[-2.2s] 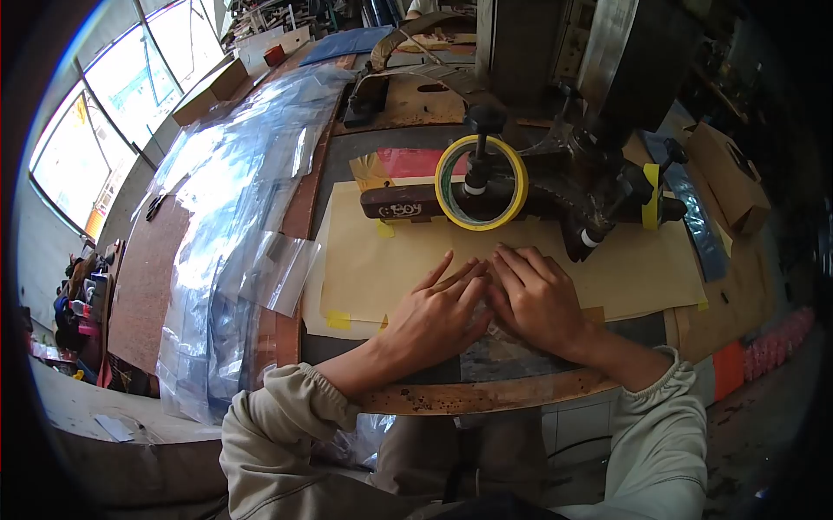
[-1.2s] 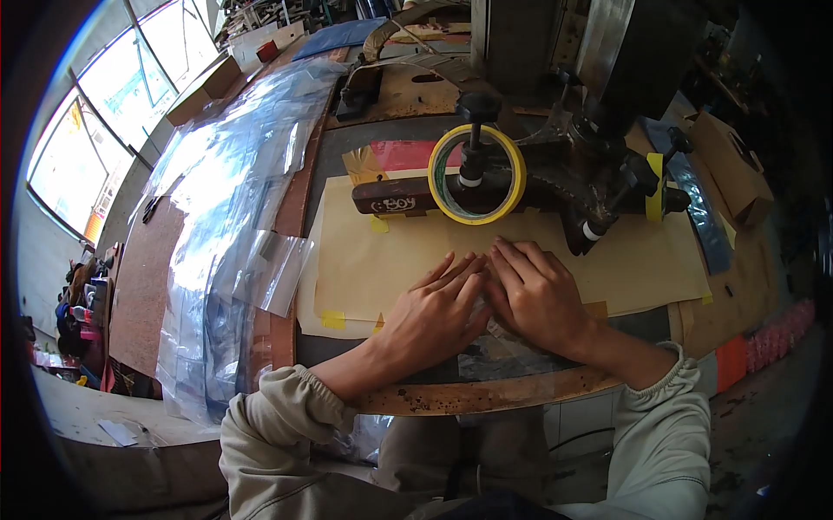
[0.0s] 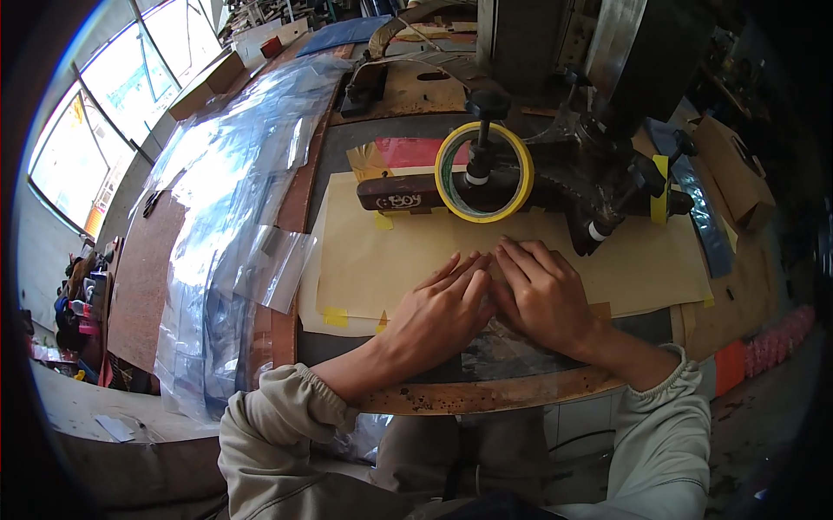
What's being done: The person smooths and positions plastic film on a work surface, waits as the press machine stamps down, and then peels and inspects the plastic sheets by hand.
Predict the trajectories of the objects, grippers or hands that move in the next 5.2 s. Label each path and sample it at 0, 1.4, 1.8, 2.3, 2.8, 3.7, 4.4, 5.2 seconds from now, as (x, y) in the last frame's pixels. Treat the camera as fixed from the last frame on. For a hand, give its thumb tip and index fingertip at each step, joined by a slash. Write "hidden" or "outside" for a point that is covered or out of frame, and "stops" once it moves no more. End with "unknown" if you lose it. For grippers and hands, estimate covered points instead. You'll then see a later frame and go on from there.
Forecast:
clear plastic film sheet: (506, 325) (503, 328) (507, 332) (505, 368) (505, 333) (539, 352) (504, 339) (502, 342)
left hand: (487, 309)/(485, 273) (490, 306)/(489, 260) (484, 306)/(487, 268) (479, 363)/(483, 324) (468, 308)/(473, 261) (489, 325)/(505, 335) (464, 308)/(466, 274) (461, 307)/(457, 278)
right hand: (493, 283)/(505, 251) (494, 287)/(503, 254) (492, 297)/(503, 262) (490, 338)/(503, 309) (541, 362)/(506, 332) (575, 316)/(580, 284) (501, 305)/(510, 273) (501, 304)/(508, 277)

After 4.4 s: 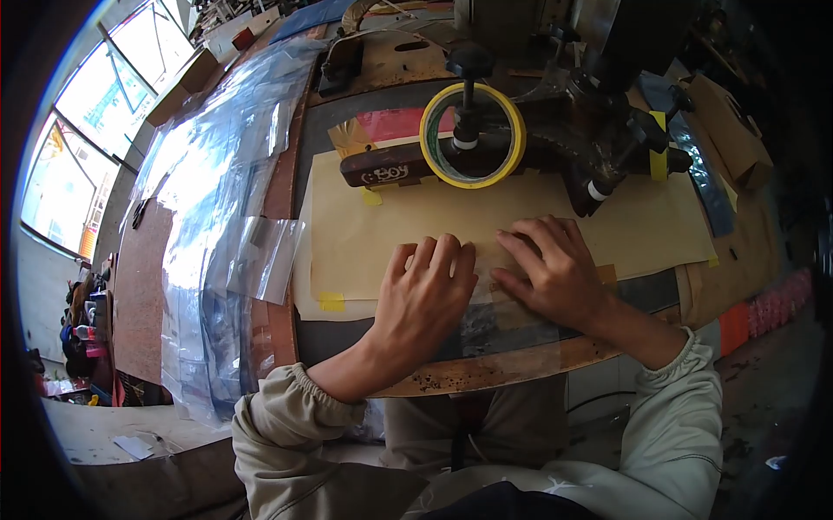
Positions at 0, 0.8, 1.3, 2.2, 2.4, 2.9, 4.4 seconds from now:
clear plastic film sheet: (508, 309) (506, 313) (507, 311) (519, 329) (519, 331) (518, 330) (519, 316)
left hand: (464, 280)/(463, 244) (461, 279)/(453, 249) (462, 271)/(448, 246) (500, 286)/(495, 294) (496, 283)/(499, 290) (501, 291)/(504, 295) (443, 216)/(451, 223)
right hand: (502, 275)/(508, 240) (502, 273)/(507, 244) (504, 270)/(504, 240) (490, 309)/(511, 292) (489, 309)/(514, 298) (490, 316)/(517, 301) (523, 398)/(525, 405)

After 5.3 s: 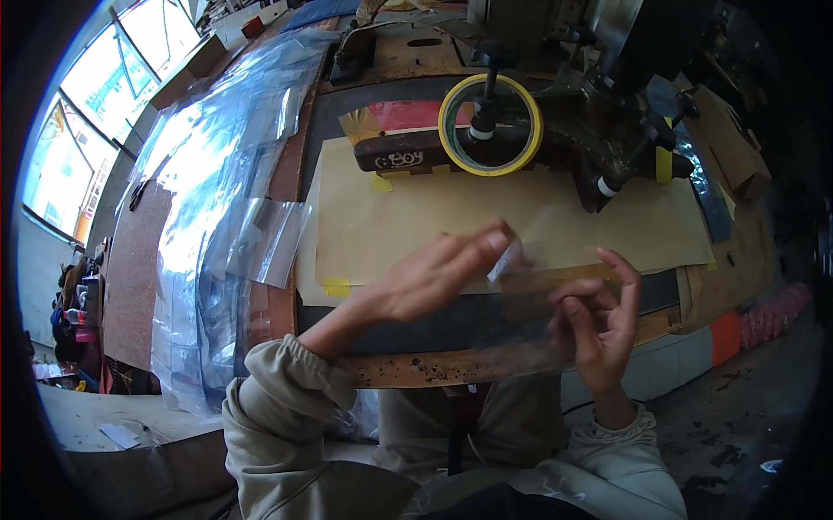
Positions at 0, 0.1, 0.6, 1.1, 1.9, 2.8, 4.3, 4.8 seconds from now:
clear plastic film sheet: (527, 318) (536, 325) (521, 292) (513, 303) (506, 286) (510, 281) stops
left hand: (503, 240)/(507, 247) (506, 292)/(521, 302) (491, 263)/(470, 231) (506, 303)/(483, 240) (516, 297)/(483, 222) (496, 281)/(481, 211) (502, 285)/(486, 213) (507, 289)/(489, 215)
right hand: (569, 297)/(596, 248) (590, 287)/(622, 244) (540, 240)/(538, 229) (490, 253)/(518, 226) (505, 262)/(522, 214) (502, 248)/(519, 204) stops

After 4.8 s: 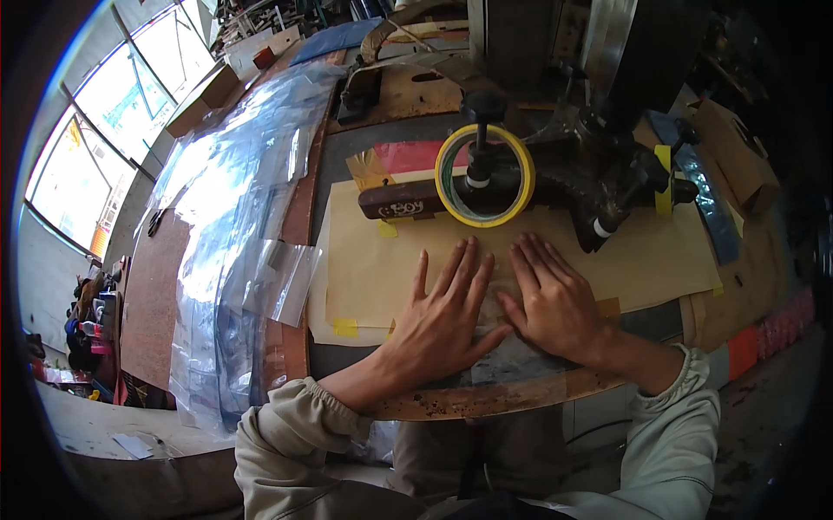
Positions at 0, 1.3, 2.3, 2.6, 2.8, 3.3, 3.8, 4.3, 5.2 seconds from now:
clear plastic film sheet: (510, 325) (510, 334) (511, 333) (512, 333) (512, 334) (513, 332) (512, 331) (506, 330) (510, 360)

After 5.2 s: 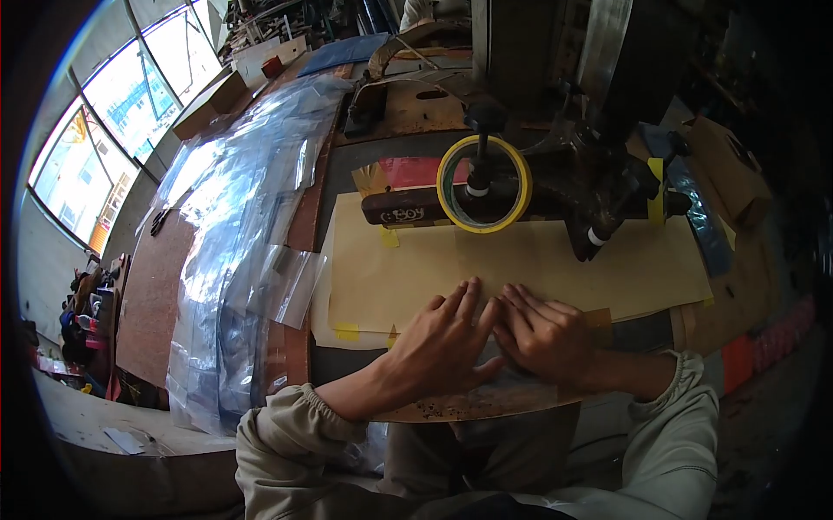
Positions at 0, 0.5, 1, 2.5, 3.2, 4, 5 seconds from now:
clear plastic film sheet: (505, 364) (509, 381) (522, 363) (515, 329) stops
left hand: (498, 359)/(491, 294) (499, 369)/(484, 329) (502, 367)/(482, 349) (499, 305)/(488, 270) (502, 313)/(490, 278) (499, 305)/(490, 273) (498, 312)/(494, 273)
right hand: (499, 325)/(510, 299) (507, 346)/(516, 332) (513, 294)/(513, 277) (503, 279)/(513, 234) (508, 298)/(519, 269) stops

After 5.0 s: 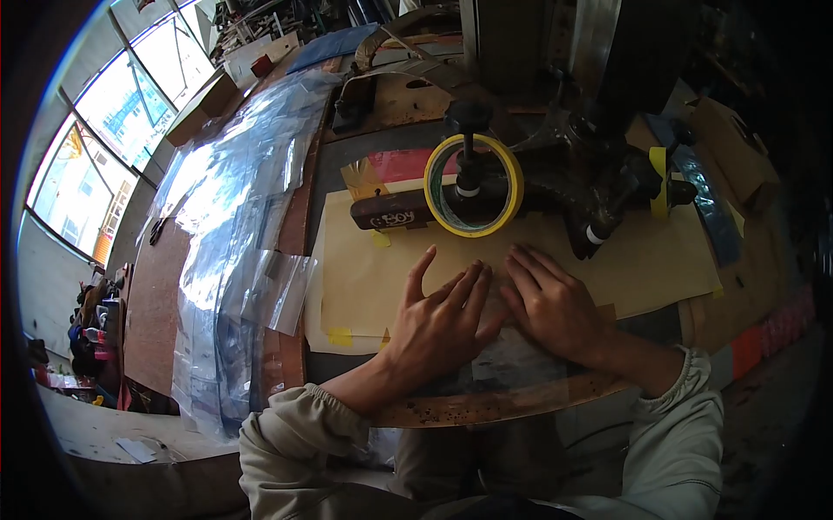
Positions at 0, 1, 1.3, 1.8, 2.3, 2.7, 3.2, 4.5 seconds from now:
clear plastic film sheet: (510, 331) (508, 338) (509, 339) (509, 339) (508, 339) (508, 338) (509, 337) (504, 384)
right hand: (505, 293)/(515, 261) (507, 293)/(511, 270) (506, 293)/(511, 271) (507, 296)/(510, 270) (505, 295)/(511, 271) (505, 296)/(511, 270) (506, 297)/(511, 269) (507, 350)/(509, 330)

